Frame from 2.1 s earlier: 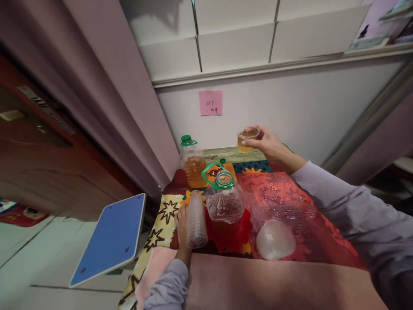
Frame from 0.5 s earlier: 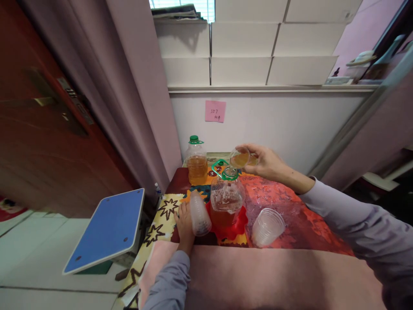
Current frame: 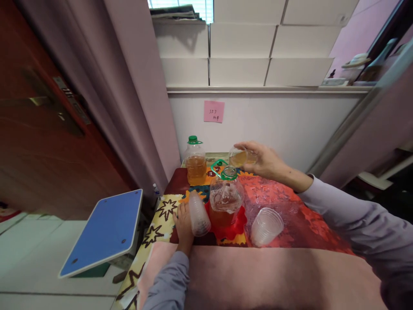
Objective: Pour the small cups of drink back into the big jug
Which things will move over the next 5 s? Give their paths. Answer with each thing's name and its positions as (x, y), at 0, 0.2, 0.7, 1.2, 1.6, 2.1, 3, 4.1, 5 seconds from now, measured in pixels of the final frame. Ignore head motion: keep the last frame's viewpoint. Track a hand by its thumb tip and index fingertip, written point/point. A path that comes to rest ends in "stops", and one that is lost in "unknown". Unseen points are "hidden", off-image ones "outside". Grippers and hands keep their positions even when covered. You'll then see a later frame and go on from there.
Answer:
clear plastic cup: (240, 158) (240, 157) (236, 157) (232, 161) (288, 175) (281, 213) (269, 217) hidden hidden
tall stack of narrow clear cups: (199, 214) (199, 214) (199, 214) (199, 214) (199, 214) (198, 211) (182, 189) (196, 179) (197, 176)
short stack of wide clear cups: (267, 226) (267, 226) (267, 226) (267, 226) (267, 226) (267, 226) (267, 226) (266, 225) (196, 235)
left hand: (186, 213)/(189, 204) (186, 213)/(189, 205) (187, 213)/(190, 203) (187, 213)/(189, 205) (188, 211)/(189, 204) (191, 207)/(183, 196) (193, 193)/(180, 190) (205, 193)/(191, 184) (211, 253)/(198, 238)
right hand: (244, 165)/(233, 149) (244, 165)/(231, 148) (244, 164)/(227, 148) (239, 162)/(220, 155) (277, 178)/(289, 152) (274, 219)/(282, 194) (279, 236)/(285, 215) (256, 243)/(262, 239) (241, 280)/(240, 249)

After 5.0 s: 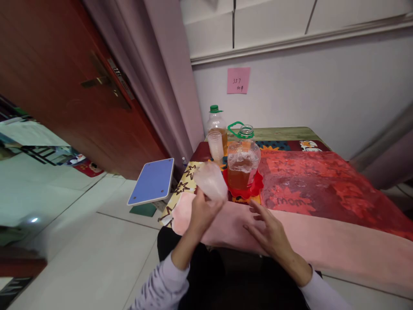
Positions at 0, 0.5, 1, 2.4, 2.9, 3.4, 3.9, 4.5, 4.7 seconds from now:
short stack of wide clear cups: (210, 182) (206, 154) (208, 158) (208, 154) stops
open plastic jug with green handle: (243, 160) (243, 160) (243, 160) (243, 160) (243, 160) (241, 158) (244, 158) (195, 170) (195, 170)
red scalloped dish: (245, 187) (245, 187) (245, 187) (245, 187) (245, 187) (245, 184) (247, 187) (244, 178) (245, 178)
left hand: (223, 199)/(213, 188) (215, 165)/(207, 161) (214, 170)/(206, 165) (207, 206)/(197, 193) (224, 195)/(207, 172) (243, 171)/(235, 151) (245, 172)/(233, 155) (203, 180)/(185, 171) (204, 179)/(186, 173)
right hand: (247, 222)/(250, 202) (270, 217)/(272, 212) (268, 217)/(269, 213) (295, 228)/(299, 210) (294, 224)/(298, 209) (261, 178)/(260, 179) (258, 181)/(257, 178) (264, 181)/(265, 186) (265, 180)/(266, 186)

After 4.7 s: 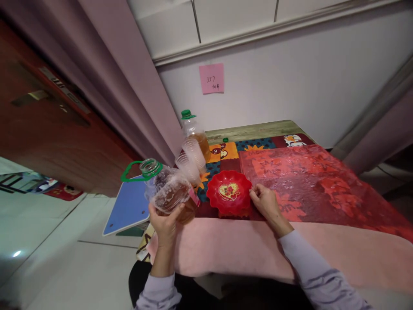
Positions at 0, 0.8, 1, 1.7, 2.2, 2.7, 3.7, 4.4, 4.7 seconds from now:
red scalloped dish: (229, 192) (233, 194) (234, 191) (236, 196) (229, 168) (210, 153) (177, 127) (236, 191) (238, 192)
left hand: (182, 202)/(161, 197) (189, 209)/(173, 195) (192, 210)/(175, 198) (191, 210)/(171, 198) (191, 211)/(171, 198) (191, 211)/(171, 198) (190, 211)/(172, 198) (193, 208)/(174, 198) (192, 207)/(173, 198)
right hand: (251, 190)/(253, 196) (254, 193)/(255, 197) (255, 192)/(257, 196) (251, 205)/(254, 196) (250, 173)/(253, 171) unknown

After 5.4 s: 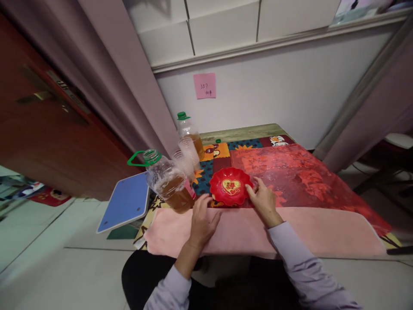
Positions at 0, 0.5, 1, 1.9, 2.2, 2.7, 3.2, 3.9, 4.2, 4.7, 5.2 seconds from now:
small clear plastic cup: hidden hidden (182, 143) (196, 139) (229, 181) stops
left hand: (216, 211)/(210, 201) (226, 207)/(209, 190) (222, 207)/(208, 190) (225, 206)/(209, 189) (225, 203)/(210, 188) (218, 201)/(210, 190) (228, 160)/(226, 177) (211, 142)/(225, 171) (212, 143)/(225, 173) (212, 239)/(210, 243) (178, 290)/(176, 282)
right hand: (248, 185)/(252, 179) (243, 173)/(246, 167) (186, 148)/(181, 146) (201, 142)/(202, 141) (233, 183)/(232, 184) (242, 188)/(241, 181) unknown

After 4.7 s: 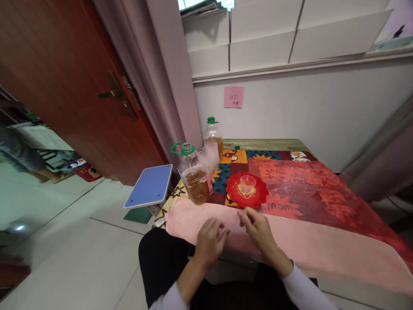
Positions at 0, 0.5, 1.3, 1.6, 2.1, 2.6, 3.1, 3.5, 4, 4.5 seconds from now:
open plastic jug with green handle: (194, 176) (194, 176) (195, 178) (197, 179) (203, 179) (206, 175) (204, 181) (208, 188) (205, 193) (205, 192)
left hand: (226, 229)/(223, 233) (186, 270)/(184, 264) (189, 261)/(188, 267) (184, 257)/(182, 253) (185, 223)/(177, 220) unknown
right hand: (239, 211)/(244, 225) (222, 226)/(228, 237) (177, 163)/(191, 145) (184, 166)/(196, 156) (197, 173)/(207, 161) (200, 174)/(209, 160) (212, 171)/(218, 163) (224, 180)/(217, 173) (229, 178)/(223, 171) (232, 177)/(228, 169)

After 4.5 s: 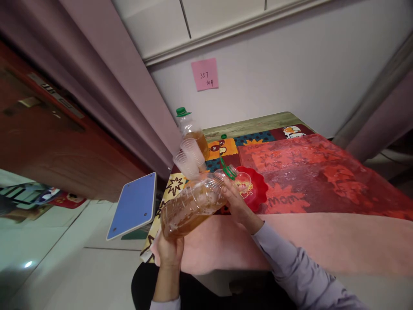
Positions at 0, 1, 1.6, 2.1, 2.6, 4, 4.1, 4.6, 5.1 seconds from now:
left hand: (168, 218)/(168, 209) (160, 220)/(161, 211) (163, 219)/(161, 210) stops
right hand: (220, 187)/(214, 174) (221, 191)/(213, 176) (220, 188)/(212, 179) stops

